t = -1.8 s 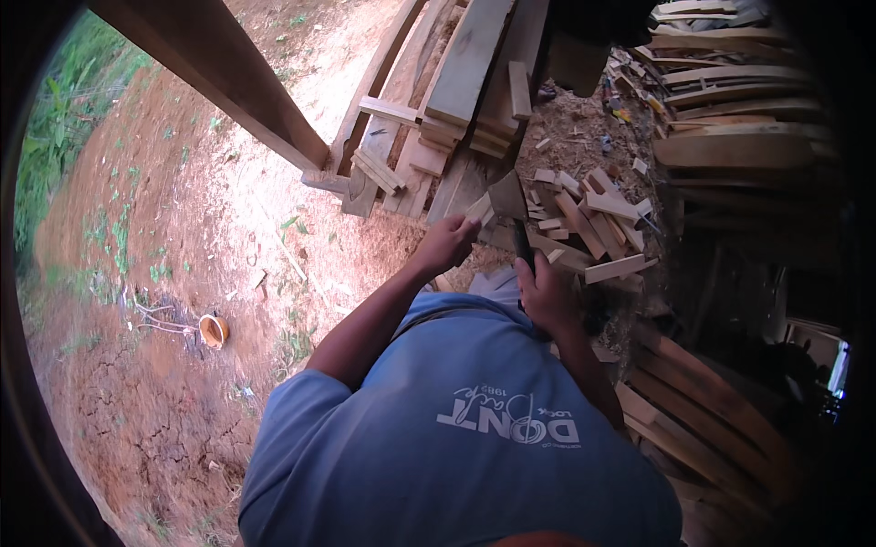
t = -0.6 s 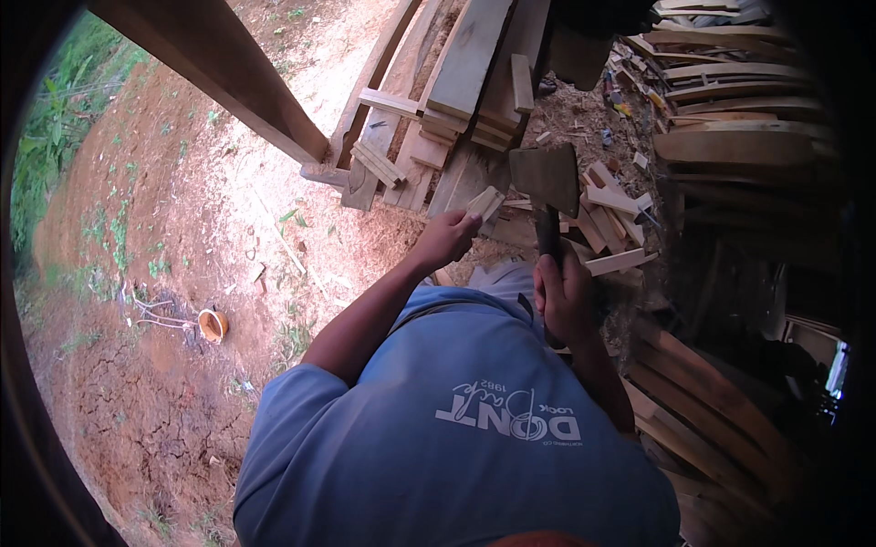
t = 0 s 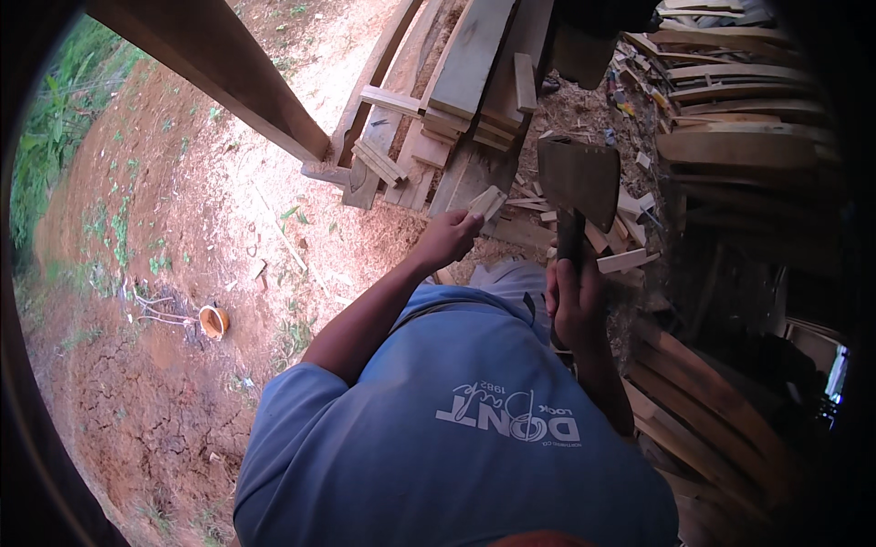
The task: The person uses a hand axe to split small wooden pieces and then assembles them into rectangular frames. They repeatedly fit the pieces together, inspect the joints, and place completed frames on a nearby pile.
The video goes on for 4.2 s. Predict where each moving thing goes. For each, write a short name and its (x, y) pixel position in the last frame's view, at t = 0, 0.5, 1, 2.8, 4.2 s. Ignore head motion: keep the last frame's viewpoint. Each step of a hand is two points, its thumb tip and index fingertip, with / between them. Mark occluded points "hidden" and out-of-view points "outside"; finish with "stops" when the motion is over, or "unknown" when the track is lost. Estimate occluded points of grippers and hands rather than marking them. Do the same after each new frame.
hand axe with dark handle: (572, 216) (573, 220) (577, 210) (538, 189) (510, 192)
right hand: (565, 258)/(551, 245) (559, 261)/(552, 266) (566, 252)/(556, 259) (535, 234)/(533, 250) (514, 236)/(516, 252)

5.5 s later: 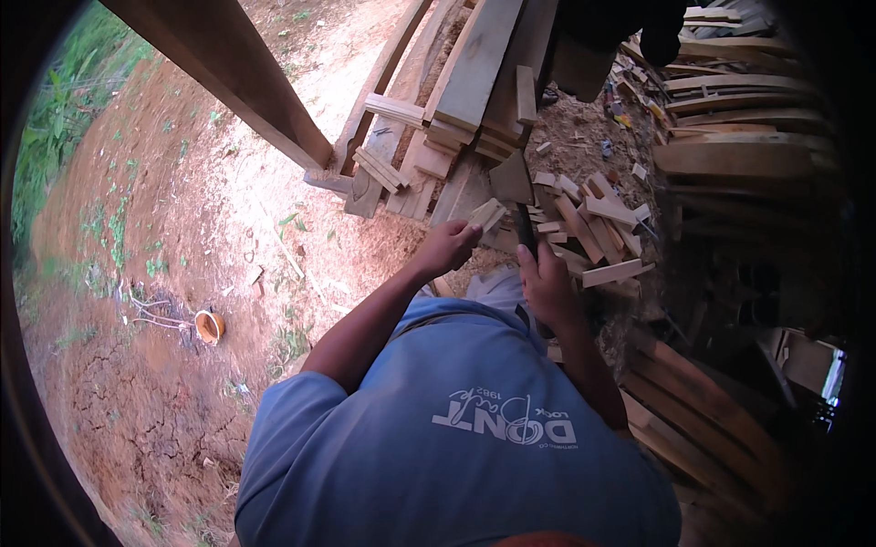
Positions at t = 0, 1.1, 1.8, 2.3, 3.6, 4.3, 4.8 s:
hand axe with dark handle: (519, 204) (536, 197) (520, 182) (469, 184) (594, 239) stops
U-shaped wooden frame: (486, 216) (407, 252) (363, 325) (355, 311) (450, 325) (461, 341) (447, 330)
left hand: (479, 224)/(472, 244) (389, 254)/(406, 249) (353, 323)/(362, 309) (348, 327)/(352, 303) (476, 328)/(446, 283) (506, 322)/(467, 292) (481, 302)/(448, 284)
right hand: (520, 249)/(525, 262) (566, 235)/(569, 241) (550, 231)/(552, 228) (500, 206)/(503, 195) (526, 303)/(516, 281) (528, 279)/(489, 266) (516, 274)/(482, 267)

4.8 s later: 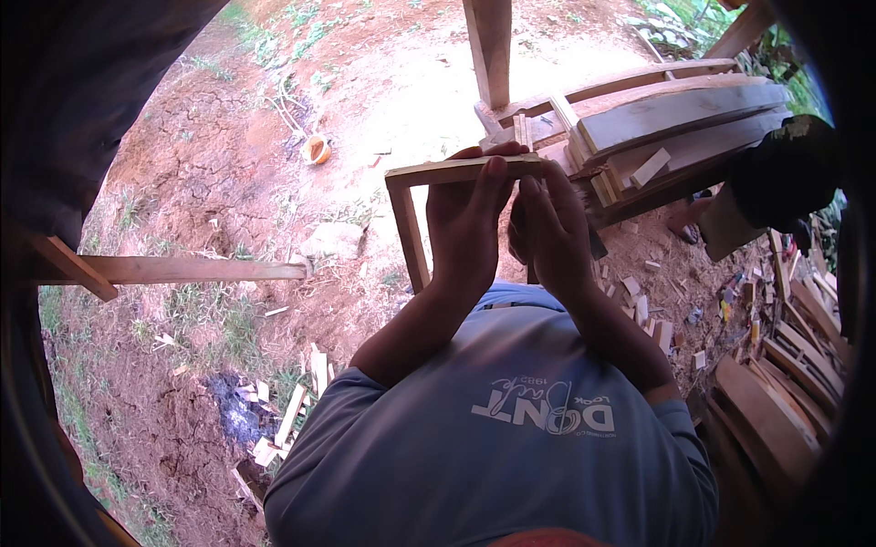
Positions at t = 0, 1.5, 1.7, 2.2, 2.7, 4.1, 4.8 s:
U-shaped wooden frame: (463, 170) (488, 164) (473, 158) (470, 222) (422, 262) (414, 225) (438, 215)
short wooden slat: (526, 130) (526, 130) (526, 130) (526, 130) (526, 130) (540, 188) (524, 205)
left hand: (492, 163)/(486, 149) (431, 179)/(443, 175) (444, 192)/(450, 186) (477, 205)/(481, 201) (418, 244)/(420, 244) (412, 204)/(416, 197) (442, 193)/(447, 182)
right hand: (525, 179)/(512, 167) (544, 190)/(539, 162) (562, 183)/(554, 169) (544, 181)/(534, 181) (548, 219)/(550, 223) (542, 213)/(533, 210) (514, 208)/(504, 203)

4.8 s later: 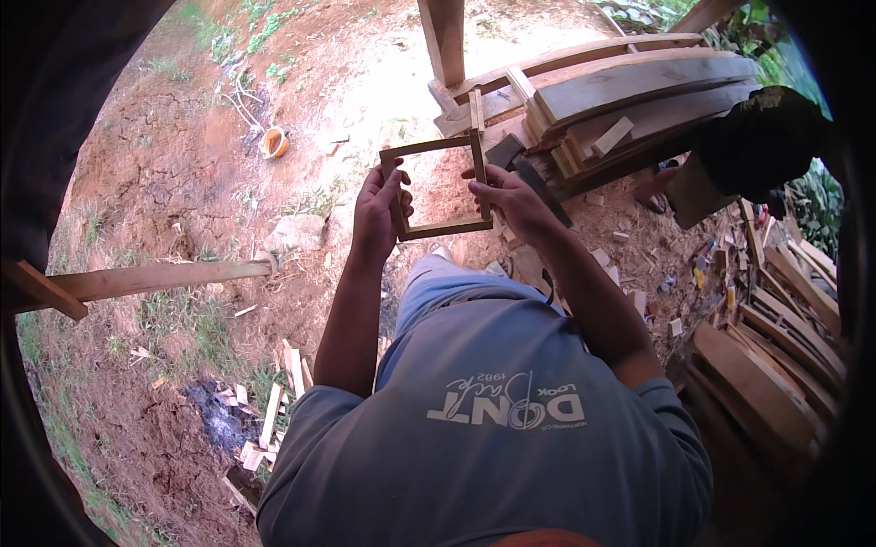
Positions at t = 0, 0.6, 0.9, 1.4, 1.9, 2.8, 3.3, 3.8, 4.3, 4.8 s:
U-shaped wooden frame: (393, 196) (396, 205) (398, 202) (386, 190) (402, 158) (389, 176) (358, 150) (370, 206) (415, 250) (432, 263)
short wooden slat: (480, 178) (480, 188) (483, 182) (523, 172) (587, 181) (547, 162) (500, 139) (467, 90) (473, 83) (479, 100)
left hand: (395, 172)/(401, 161) (398, 182)/(403, 172) (400, 177)/(408, 168) (380, 161)/(397, 150) (398, 120)/(421, 121) (382, 140)/(398, 144) (343, 193)/(304, 175) (356, 239)/(311, 223) (452, 256)/(433, 280) (469, 258)/(465, 266)
right hand: (471, 183)/(461, 179) (470, 200)/(463, 190) (473, 193)/(465, 184) (494, 206)/(489, 190) (509, 198)/(509, 194) (509, 174)/(514, 179) (484, 159)/(488, 164) (441, 129)/(438, 121) (442, 113)/(445, 109) (453, 116)/(450, 122)

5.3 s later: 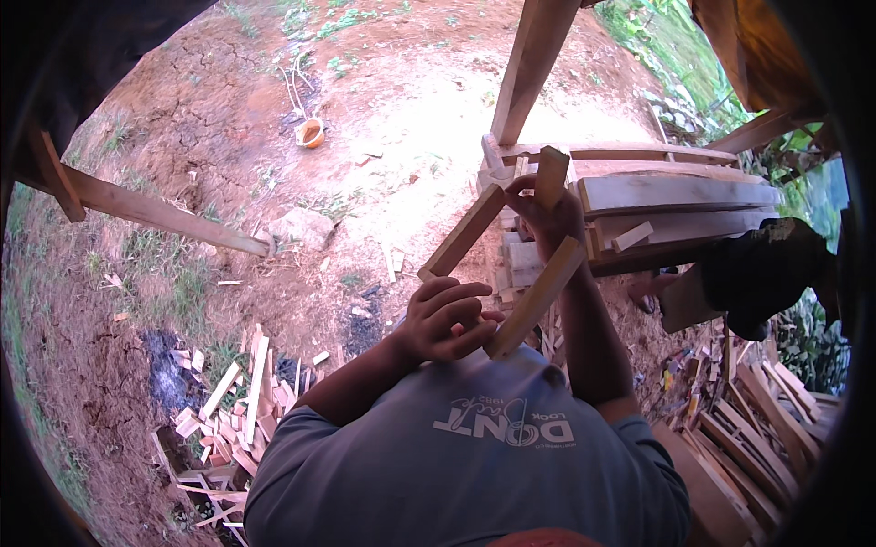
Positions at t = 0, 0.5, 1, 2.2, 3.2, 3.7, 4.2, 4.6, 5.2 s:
U-shaped wooden frame: (463, 309) (476, 310) (448, 253) (455, 252) (390, 249) (372, 242) (430, 240) (457, 195) (435, 178)
short wooden slat: (550, 179) (531, 208) (542, 190) (505, 184) (541, 202) (546, 208) (491, 227) (490, 244) (465, 222)
left hand: (497, 315)/(494, 325) (500, 319)/(504, 320) (443, 284)/(416, 271) (440, 278)/(423, 261) (401, 241)/(375, 221) (368, 216)/(362, 212) (435, 222)/(450, 209) (499, 259)/(499, 227) (484, 234)/(475, 209)
right hand: (508, 198)/(510, 189) (512, 203)/(517, 203) (505, 208)/(507, 189) (489, 217)/(487, 223) (513, 212)/(510, 197) (547, 202)/(529, 194) (482, 238)/(487, 251) (488, 266)/(490, 224) (496, 265)/(508, 243)

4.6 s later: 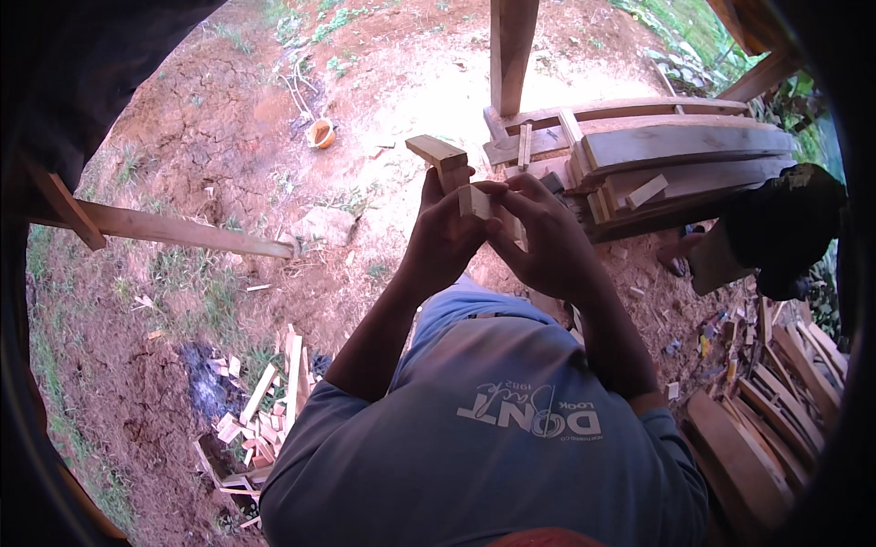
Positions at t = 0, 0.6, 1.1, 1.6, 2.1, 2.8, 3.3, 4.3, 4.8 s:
U-shaped wooden frame: (445, 164) (420, 151) (437, 161) (459, 185) (481, 227) (473, 197) (471, 216) (477, 198) (456, 180)
short wooden slat: (486, 209) (457, 190) (470, 210) (469, 223) (474, 225) (470, 241) (464, 250) (461, 232) (454, 226)
left hand: (498, 223)/(494, 191) (479, 200)/(465, 175) (478, 224)/(472, 191) (483, 238)/(481, 215) (485, 239)/(493, 235) (471, 225)/(488, 226) (478, 233)/(487, 244) (451, 193)/(480, 218) (431, 195)/(469, 206)
right hand: (486, 231)/(483, 188) (489, 228)/(501, 204) (481, 215)/(486, 219) (501, 206)/(494, 193) (487, 224)/(485, 210) (492, 215)/(494, 207) (488, 218)/(488, 206) (507, 187)/(503, 188) (460, 259)/(473, 226)

